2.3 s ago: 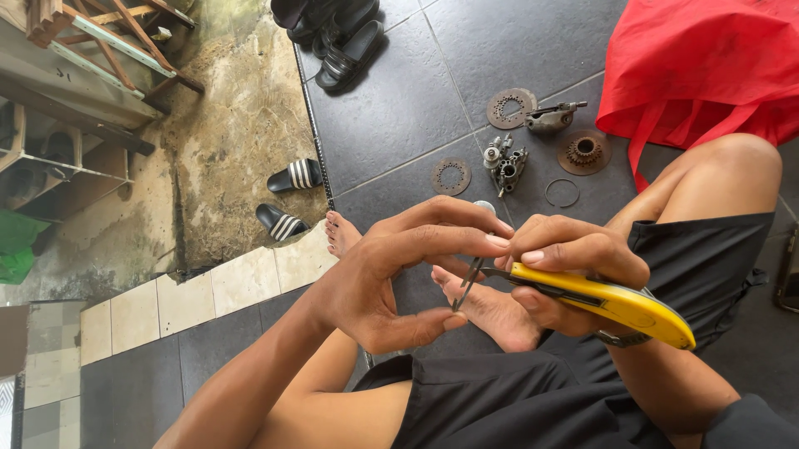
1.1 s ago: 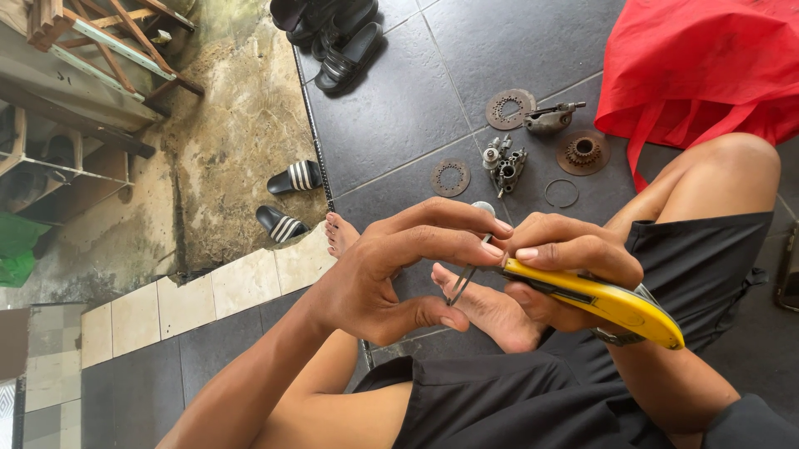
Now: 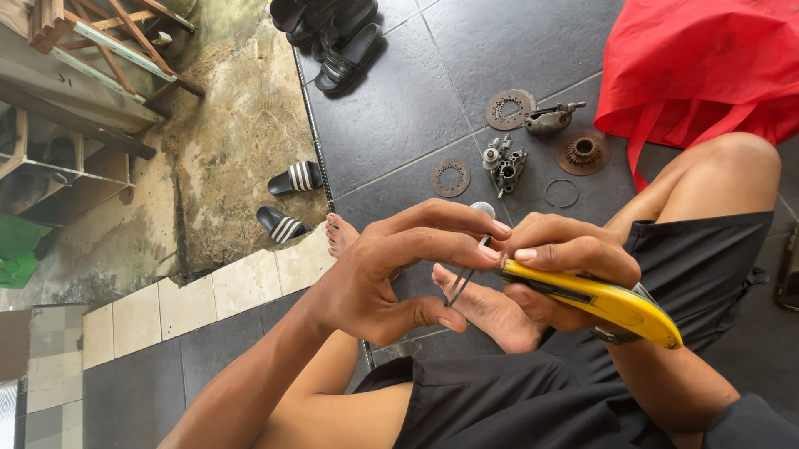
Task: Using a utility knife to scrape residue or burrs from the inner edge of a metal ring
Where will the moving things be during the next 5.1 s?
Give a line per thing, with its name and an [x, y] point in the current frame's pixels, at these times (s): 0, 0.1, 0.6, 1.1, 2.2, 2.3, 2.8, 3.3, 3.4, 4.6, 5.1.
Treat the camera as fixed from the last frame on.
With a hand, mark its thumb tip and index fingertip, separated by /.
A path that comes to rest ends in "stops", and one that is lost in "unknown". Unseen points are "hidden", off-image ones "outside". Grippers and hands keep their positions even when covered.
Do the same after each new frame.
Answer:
yellow utility knife: [592, 297] [588, 302] [590, 299] [589, 298] [615, 293] [611, 293] [606, 292] [606, 295] [606, 296] [605, 298] [608, 288]
left hand: [463, 332]/[485, 262] [465, 333]/[487, 264] [464, 332]/[486, 264] [465, 332]/[485, 267] [467, 329]/[485, 249] [469, 332]/[490, 267] [478, 331]/[495, 266] [476, 330]/[492, 270] [477, 330]/[494, 269] [476, 332]/[492, 274] [477, 334]/[493, 279]
right hand: [515, 289]/[530, 262] [510, 300]/[523, 269] [514, 295]/[524, 266] [511, 295]/[522, 264] [538, 291]/[559, 258] [533, 290]/[552, 260] [521, 289]/[540, 257] [518, 284]/[542, 259] [518, 284]/[544, 259] [520, 289]/[543, 266] [521, 284]/[555, 252]

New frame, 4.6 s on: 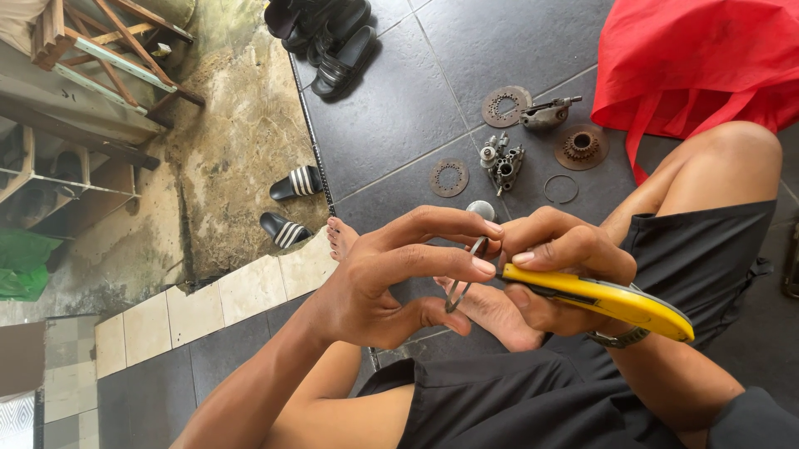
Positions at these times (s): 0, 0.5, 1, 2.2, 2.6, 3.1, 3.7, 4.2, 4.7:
yellow utility knife: [597, 296] [600, 285] [600, 280] [597, 293] [597, 297] [594, 296] [594, 287] [601, 289] [612, 283]
left hand: [467, 333]/[480, 275] [468, 335]/[481, 280] [467, 339]/[484, 286] [470, 338]/[480, 275] [470, 337]/[477, 270] [470, 341]/[480, 279] [469, 336]/[487, 289] [466, 333]/[489, 296] [476, 346]/[482, 274]
right hand: [513, 289]/[532, 265] [514, 284]/[545, 251] [514, 291]/[530, 257] [520, 290]/[537, 258] [520, 292]/[535, 264] [513, 294]/[531, 266] [514, 293]/[532, 262] [523, 302]/[538, 271] [528, 282]/[542, 253]

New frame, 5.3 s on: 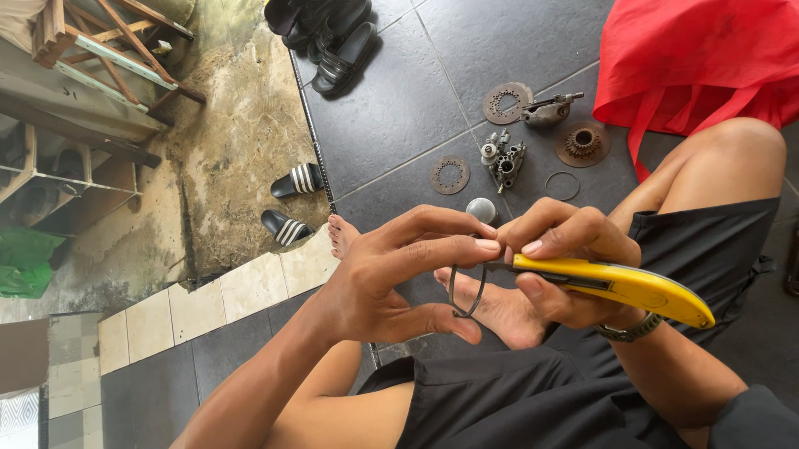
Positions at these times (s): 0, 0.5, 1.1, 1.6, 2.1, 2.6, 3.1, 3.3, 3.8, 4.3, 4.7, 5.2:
right hand: [522, 282]/[541, 253] [522, 295]/[538, 265] [523, 295]/[540, 265] [523, 286]/[542, 257] [525, 290]/[541, 261] [523, 296]/[540, 267] [528, 289]/[544, 262] [525, 287]/[541, 263] [526, 284]/[541, 260] [524, 296]/[536, 269] stops

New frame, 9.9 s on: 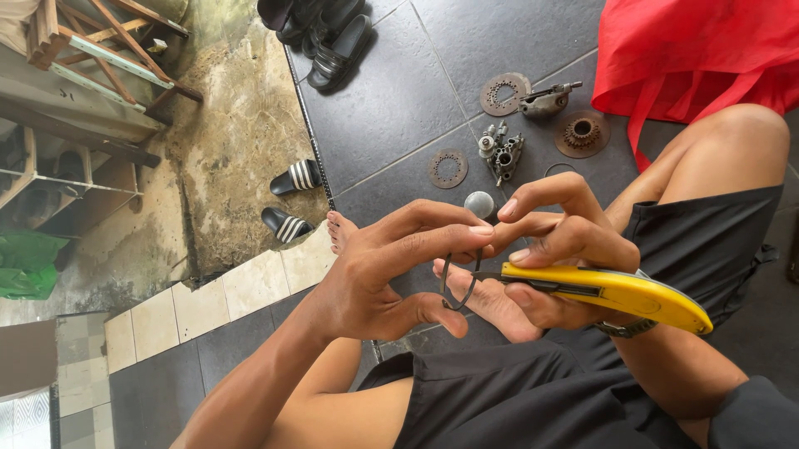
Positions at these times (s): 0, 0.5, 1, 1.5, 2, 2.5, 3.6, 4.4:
left hand: [465, 338]/[480, 238] [464, 336]/[480, 238] [465, 336]/[483, 237] [468, 325]/[482, 237] stops

